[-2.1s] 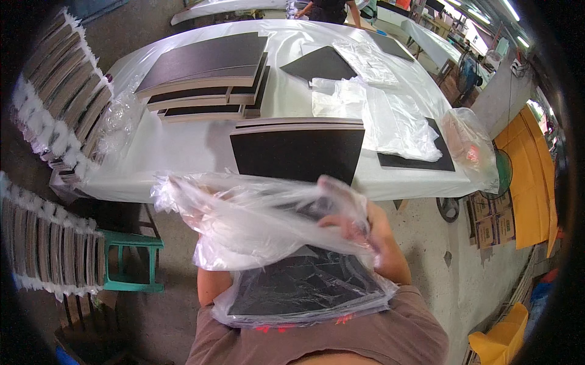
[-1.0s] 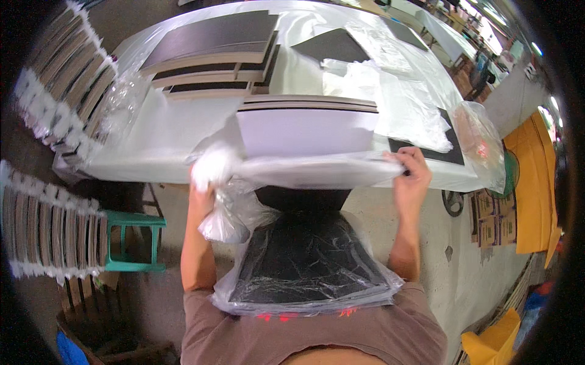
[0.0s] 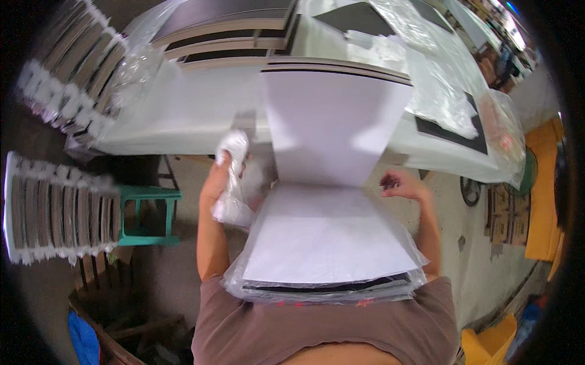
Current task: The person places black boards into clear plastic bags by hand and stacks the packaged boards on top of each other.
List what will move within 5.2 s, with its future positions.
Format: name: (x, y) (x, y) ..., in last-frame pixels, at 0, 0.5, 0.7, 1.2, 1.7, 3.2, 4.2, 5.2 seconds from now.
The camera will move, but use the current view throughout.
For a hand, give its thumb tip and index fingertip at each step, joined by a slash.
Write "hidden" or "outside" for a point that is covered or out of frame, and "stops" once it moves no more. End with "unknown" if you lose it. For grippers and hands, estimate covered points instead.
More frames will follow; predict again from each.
bunch of clear plastic bags: (232, 178) (285, 169) (292, 178) (287, 171) (194, 177) (237, 189) (259, 190) (249, 172)
black board with white back: (331, 128) (331, 128) (331, 128) (331, 128) (331, 128) (331, 128) (331, 128) (340, 141)
clear plastic bag: hidden hidden hidden hidden (366, 122) (418, 171) (432, 147) (376, 123)
left hand: (226, 149)/(243, 154) (300, 128)/(290, 107) (301, 133)/(294, 118) (292, 126)/(272, 132) (135, 152)/(130, 145) (243, 157)/(240, 128) (277, 187)/(283, 153) (244, 141)/(245, 130)
right hand: (383, 197)/(383, 184) (311, 110)/(319, 91) (327, 111)/(330, 106) (324, 108)/(323, 85) (412, 93)/(415, 78) (401, 132)/(377, 130) (469, 138)/(438, 107) (413, 144)/(412, 125)

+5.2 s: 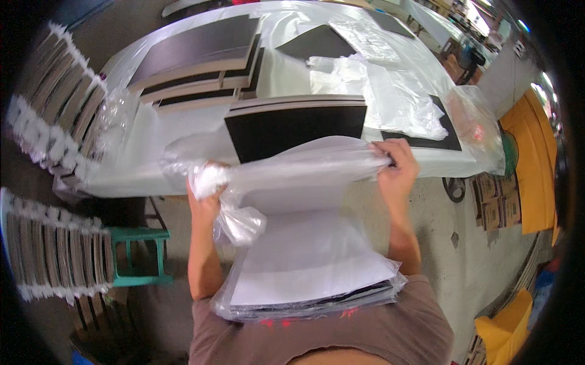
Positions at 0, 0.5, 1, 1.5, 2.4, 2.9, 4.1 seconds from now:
bunch of clear plastic bags: (229, 208) (249, 206) (222, 217) (257, 205) (275, 201) (286, 197) (226, 251)
black board with white back: (300, 175) (307, 238) (309, 265) stops
clear plastic bag: (306, 167) (306, 240) (309, 267) stops
clear plastic bag: hidden hidden hidden hidden (303, 163) (306, 177) (278, 205)
left hand: (222, 179)/(221, 169) (258, 215)/(259, 208) (210, 186)/(218, 184) (203, 158)/(244, 156) (286, 165)/(281, 164) (291, 171)/(286, 162) (200, 226)/(210, 191)
right hand: (381, 161)/(377, 144) (354, 212)/(350, 201) (363, 209)/(364, 204) (276, 208)/(275, 127) (317, 137)/(332, 149) (308, 156)/(303, 143) (345, 172)/(337, 165)

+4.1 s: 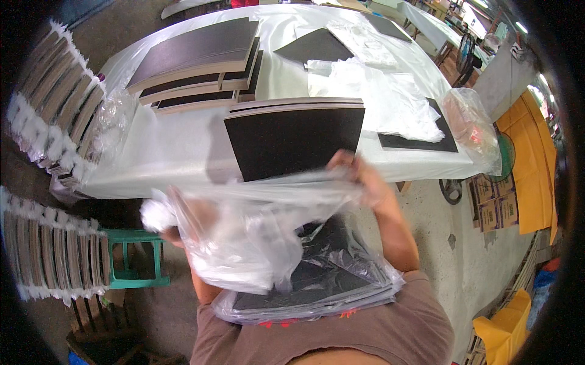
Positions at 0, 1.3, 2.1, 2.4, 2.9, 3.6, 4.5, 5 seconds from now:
bunch of clear plastic bags: (224, 251) (233, 229) (220, 199) (236, 214) (243, 217) (247, 184) (246, 198) (180, 203)
black board with white back: (294, 148) (294, 148) (301, 177) (299, 189) (305, 252) (304, 260) stops
clear plastic bag: (274, 205) (296, 181) (303, 170) (304, 180) (305, 254) (304, 262) stops
left hand: (198, 227)/(208, 193) (239, 205)/(234, 183) (230, 177)/(228, 164) (242, 173)/(246, 169) (254, 217)/(256, 218) (203, 156)/(236, 126) (186, 165)/(204, 161) (210, 169)/(185, 155)
right hand: (340, 173)/(332, 167) (356, 183)/(352, 149) (378, 157)/(378, 146) (385, 169)/(377, 153) (342, 215)/(340, 214) (265, 198)/(262, 160) (315, 122)/(315, 125) (326, 147)/(325, 140)

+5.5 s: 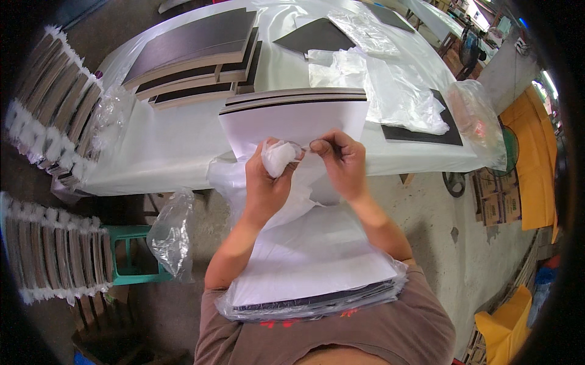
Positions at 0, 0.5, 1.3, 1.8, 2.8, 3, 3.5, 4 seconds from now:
bunch of clear plastic bags: (279, 178) (278, 187) (248, 196) (236, 215) (225, 183) (236, 199) (246, 206) (220, 187)
black board with white back: (297, 141) (297, 141) (297, 141) (297, 141) (288, 169) (296, 179) (315, 245) (305, 261)
clear plastic bag: (265, 187) (318, 183) (298, 189) (272, 193) (296, 148) (302, 167) (315, 247) (305, 263)
left hand: (296, 159)/(298, 154) (293, 181)/(300, 160) (254, 206)/(266, 162) (186, 188)/(204, 166) (226, 157)/(228, 147) (244, 163)/(244, 152) (254, 207)/(254, 205) (167, 150)/(210, 141)
right hand: (311, 145)/(315, 149) (353, 124)/(337, 132) (342, 246)/(323, 229) (356, 229)/(338, 207) (378, 127)/(383, 119) (397, 153)/(383, 132) (339, 202)/(343, 194) (329, 177)/(325, 155)

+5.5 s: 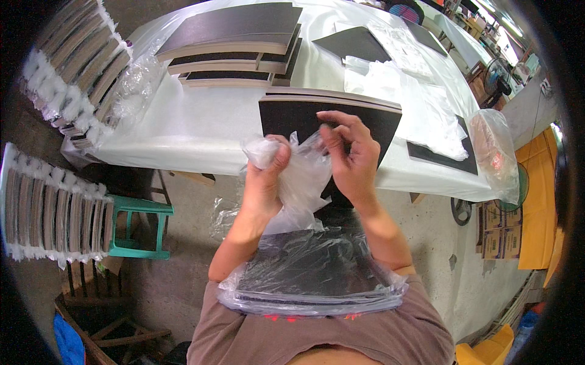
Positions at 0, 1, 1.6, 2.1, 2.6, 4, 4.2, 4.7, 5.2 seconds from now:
bunch of clear plastic bags: (291, 182) (313, 163) (313, 179) (314, 185) (298, 219) (246, 210) (242, 200) (229, 161) (257, 174)
black board with white back: (324, 141) (324, 141) (324, 141) (324, 141) (324, 141) (324, 141) (324, 141) (332, 161) (328, 196)
clear plastic bag: (313, 155) (240, 184) (325, 171) (331, 167) (370, 194) (293, 162) (325, 173) (336, 145) (326, 191)
left hand: (285, 148)/(282, 139) (341, 163)/(333, 138) (323, 140)/(319, 141) (324, 145)/(321, 152) (301, 260)/(326, 227) (237, 191)/(261, 167) (257, 187)/(258, 154) (252, 150)/(259, 130) (265, 185)/(267, 176)
right hand: (314, 143)/(327, 107) (345, 138)/(347, 143) (335, 137)/(334, 144) (347, 127)/(341, 138) (414, 114)/(402, 113) (390, 172)/(372, 166) (412, 181)/(397, 172) (398, 150)/(402, 118) (403, 198)/(391, 169)

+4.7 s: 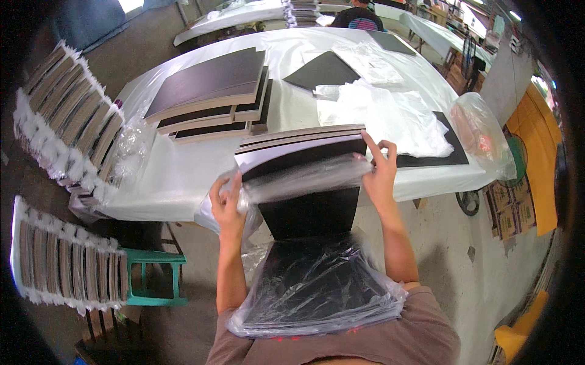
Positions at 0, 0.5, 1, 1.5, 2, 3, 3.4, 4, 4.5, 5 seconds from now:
bunch of clear plastic bags: (219, 210) (249, 217) (258, 237) (257, 239) (265, 228) (266, 223) (188, 247) (296, 197) (301, 210) (232, 240)
black board with white back: (306, 194) (310, 226) (312, 273) (318, 287) stops
clear plastic bag: (306, 180) (310, 221) (312, 275) (317, 289) stops
clear plastic bag: hidden hidden hidden hidden hidden (300, 196) (314, 207) (270, 209) (335, 213) (333, 223)
left hand: (239, 197)/(239, 179) (257, 226)/(259, 216) (268, 240)/(264, 239) (266, 238)/(262, 239) (235, 201)/(240, 166) (232, 203)/(233, 190) (160, 215)/(144, 217) (314, 185)/(314, 184) (316, 218)/(314, 207) (240, 260)/(249, 228)
right hand: (374, 166)/(368, 136) (384, 212)/(368, 187) (357, 228)/(355, 223) (349, 233)/(352, 226) (287, 230)/(283, 203) (318, 168)/(320, 172) (366, 165)/(368, 155) (326, 173)/(328, 183) (358, 153)/(348, 167) (395, 157)/(374, 157)

